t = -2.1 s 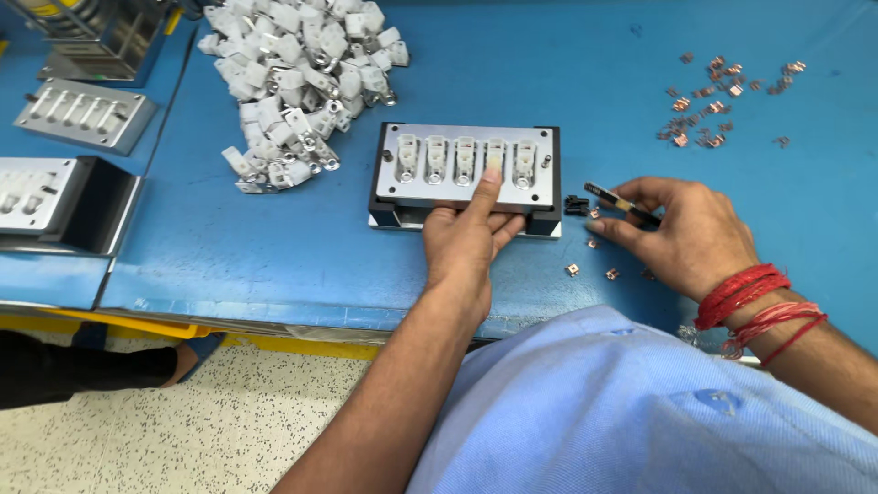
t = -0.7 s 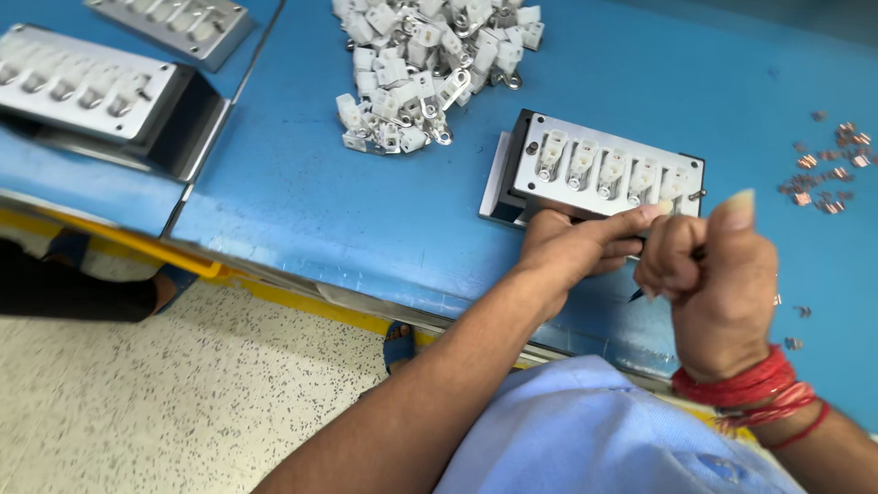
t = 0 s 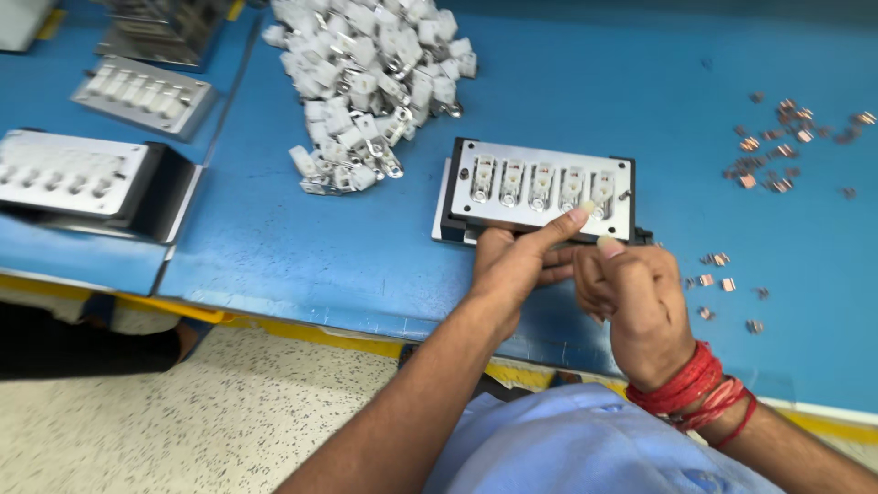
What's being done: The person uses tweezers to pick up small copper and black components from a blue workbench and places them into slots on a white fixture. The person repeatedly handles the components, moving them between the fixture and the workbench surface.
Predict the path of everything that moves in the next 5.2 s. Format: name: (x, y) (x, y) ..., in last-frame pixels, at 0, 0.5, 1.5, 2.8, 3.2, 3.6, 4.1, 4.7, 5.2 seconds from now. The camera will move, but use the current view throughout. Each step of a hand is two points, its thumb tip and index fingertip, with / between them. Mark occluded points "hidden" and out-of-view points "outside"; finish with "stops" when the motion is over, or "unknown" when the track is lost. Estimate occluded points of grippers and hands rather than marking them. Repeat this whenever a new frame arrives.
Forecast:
black metal tweezers with tape band: hidden hidden hidden (604, 269) (594, 263) (589, 268) (606, 256) (615, 247) (620, 249)
left hand: (580, 217)/(573, 210) (552, 208)/(553, 207) (545, 219)/(567, 256) (556, 212)/(578, 243) (551, 218)/(578, 250) (553, 215)/(577, 246) (561, 216)/(580, 244) stops
right hand: (609, 245)/(622, 303) (576, 211)/(598, 265) (577, 218)/(582, 280) (619, 215)/(605, 283) (603, 203)/(587, 276) (601, 201)/(576, 275) (653, 172)/(603, 267) (681, 166)/(612, 257) (690, 161)/(616, 253)

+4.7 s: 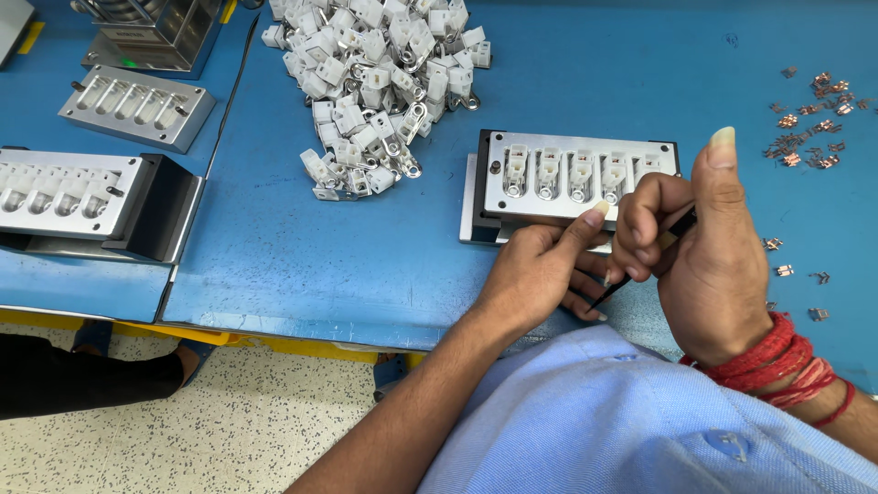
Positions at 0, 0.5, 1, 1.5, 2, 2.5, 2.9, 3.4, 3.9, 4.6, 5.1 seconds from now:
black metal tweezers with tape band: (667, 236) (673, 238) (680, 237) (680, 241) (682, 241) (669, 242) (718, 258) (739, 225) (740, 206) (740, 193) (732, 190)
left hand: (596, 211)/(605, 250) (594, 213)/(606, 244) (594, 213)/(605, 241) (595, 212)/(602, 245) (595, 212)/(602, 245) (574, 220)/(585, 242) (536, 201)/(554, 213) (586, 166)/(588, 169) (578, 159)/(584, 158) (581, 150)/(585, 152) (575, 142)/(580, 144)
right hand: (746, 141)/(660, 248) (756, 135)/(665, 243) (755, 140)/(667, 246) (735, 140)/(669, 249) (738, 146)/(666, 248) (756, 160)/(657, 258) (611, 271)/(606, 267) (623, 248)/(616, 227) (622, 239)/(617, 224) (624, 229)/(619, 223) (619, 224)/(612, 218)

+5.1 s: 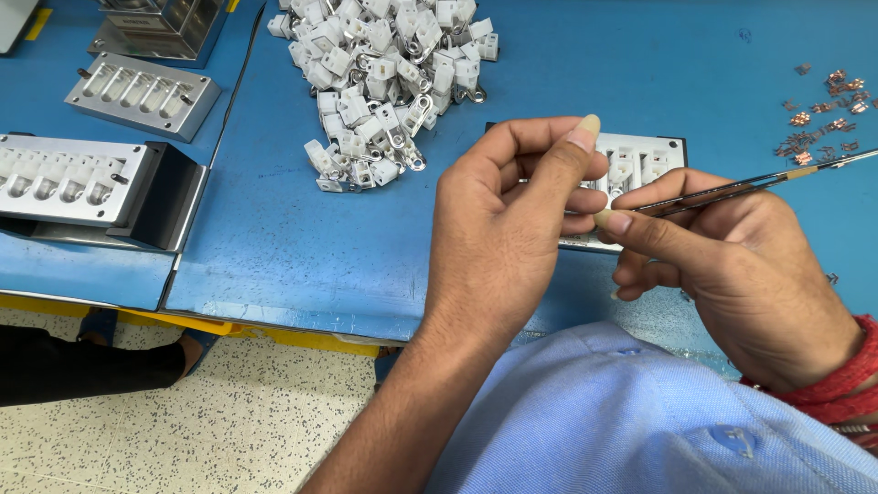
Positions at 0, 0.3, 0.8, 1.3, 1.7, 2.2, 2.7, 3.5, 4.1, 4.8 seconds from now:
black metal tweezers with tape band: (741, 188) (740, 185) (756, 191) (755, 196) (754, 197) (752, 186) (745, 183) (755, 174) (747, 172) (727, 189)
left hand: (582, 136)/(588, 138) (614, 146)/(612, 153) (641, 144)/(632, 150) (615, 140)/(618, 153) (579, 132)/(588, 138) (585, 116)/(597, 126) (592, 120)/(595, 121) (627, 119)/(631, 119) (602, 105)/(606, 112) (663, 99)/(656, 103)
right hand: (625, 221)/(618, 215) (631, 216)/(608, 218) (630, 224)/(637, 208) (625, 223)/(630, 205) (621, 232)/(623, 213) (637, 212)/(625, 203) (633, 208)/(624, 212) (655, 188)/(643, 186) (640, 195)/(630, 200) (623, 227)/(603, 244)

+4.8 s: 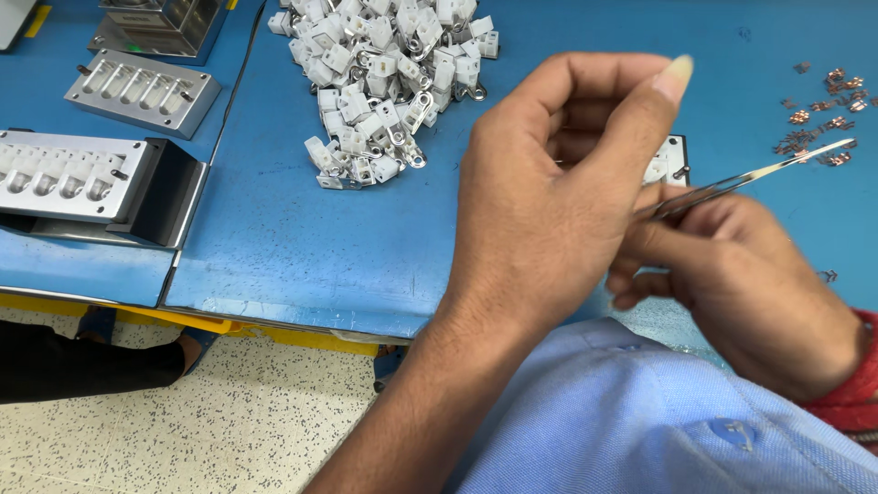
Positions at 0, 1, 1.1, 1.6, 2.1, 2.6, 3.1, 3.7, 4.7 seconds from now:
black metal tweezers with tape band: (727, 185) (765, 167) (763, 170) (753, 156) (764, 152) (764, 161) stops
left hand: (664, 93)/(657, 98) (559, 157)/(561, 191) (573, 188)/(567, 213) (607, 183)/(622, 194) (620, 177)/(642, 165) (612, 185)/(636, 171) (618, 186)/(642, 178) (617, 186)/(645, 178) (617, 202)/(638, 172)
right hand: (623, 223)/(603, 241) (694, 166)/(650, 183) (691, 167)/(651, 183) (687, 169)/(656, 164) (710, 152)/(686, 143) (682, 173)/(683, 152) (681, 167)/(682, 150) (680, 174)/(675, 160) (685, 180)/(674, 161)

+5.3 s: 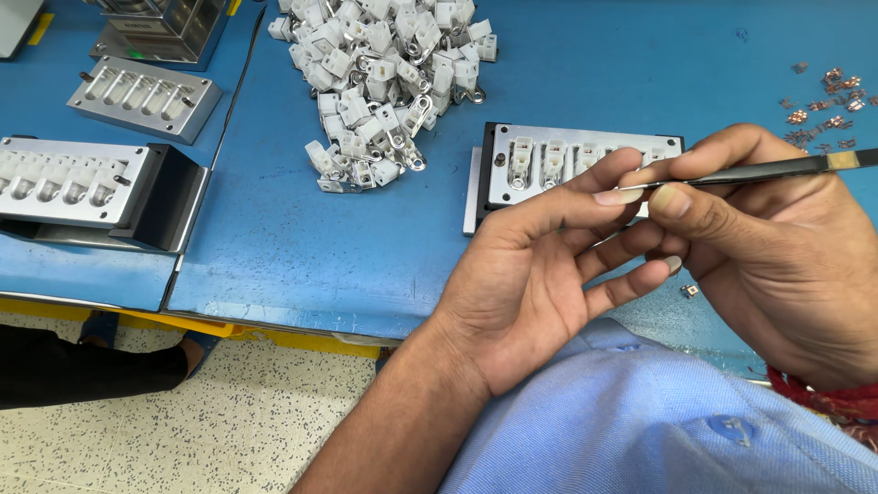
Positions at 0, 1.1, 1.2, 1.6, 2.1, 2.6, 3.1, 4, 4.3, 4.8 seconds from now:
black metal tweezers with tape band: (761, 172) (766, 195) (765, 197) (765, 204) (768, 232) (728, 199) (728, 179) outside (757, 275) (759, 190)
left hand: (606, 199)/(640, 164) (598, 209)/(638, 162) (596, 211)/(636, 164) (592, 214)/(631, 171) (599, 231)/(634, 206) (580, 214)/(587, 209) (573, 217)/(585, 225) (472, 123)/(443, 78) (604, 314)/(590, 308) (586, 285)/(569, 285)
right hand: (684, 189)/(678, 174) (680, 210)/(688, 190) (680, 213)/(689, 193) (673, 229)/(684, 209) (668, 255)/(676, 237) (655, 197)/(607, 205) (652, 189)/(621, 198) (853, 166)/(838, 172) (711, 311)/(725, 284) (710, 223)/(728, 198)

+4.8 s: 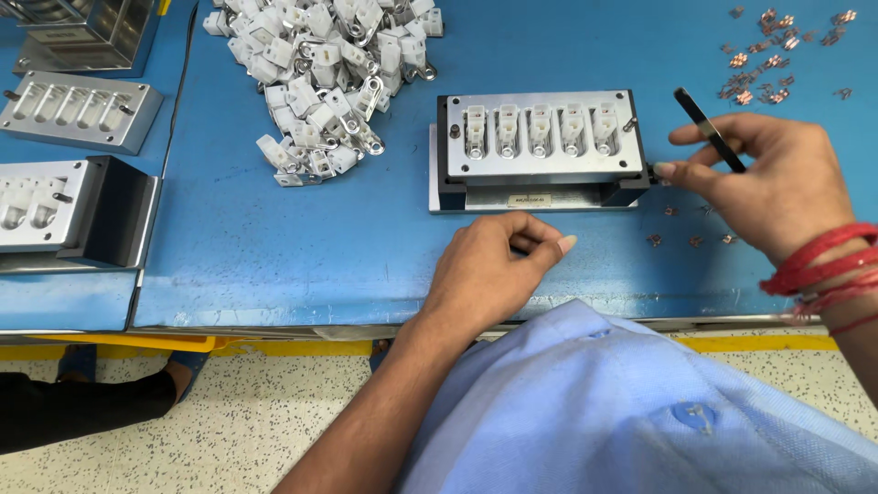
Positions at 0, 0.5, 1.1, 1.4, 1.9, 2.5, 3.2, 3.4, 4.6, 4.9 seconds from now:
black metal tweezers with tape band: (713, 136) (703, 161) (813, 196) (802, 188) (721, 171) (652, 132) (631, 244) (679, 219) (700, 169) (700, 180)
bunch of small black plastic components: hidden hidden hidden hidden hidden (539, 267) (509, 294) (502, 300) (530, 268) (530, 280)
small black plastic housing: hidden hidden hidden hidden hidden (561, 170) (591, 258) (577, 239) stops
small copper contact clip: (665, 188) (665, 188) (665, 188) (665, 188) (662, 186) (575, 170) hidden hidden hidden hidden
small copper contact clip: (671, 211) (671, 211) (671, 211) (671, 211) (671, 211) (671, 211) (671, 211) (662, 211) (605, 209) (613, 215)
left hand: (559, 248)/(544, 252) outside outside outside outside (544, 125)/(577, 185) (591, 222)/(570, 288) (532, 219)/(548, 262) (576, 198)/(589, 216) (583, 212)/(594, 234)
right hand: (671, 174)/(686, 147) (664, 190)/(680, 174) (754, 204)/(768, 208) (742, 194)/(753, 198) (671, 192)/(685, 183) (609, 171)/(586, 176) (601, 277)/(570, 259) (618, 244)/(624, 215) (637, 205)/(629, 152) (635, 216)/(630, 162)

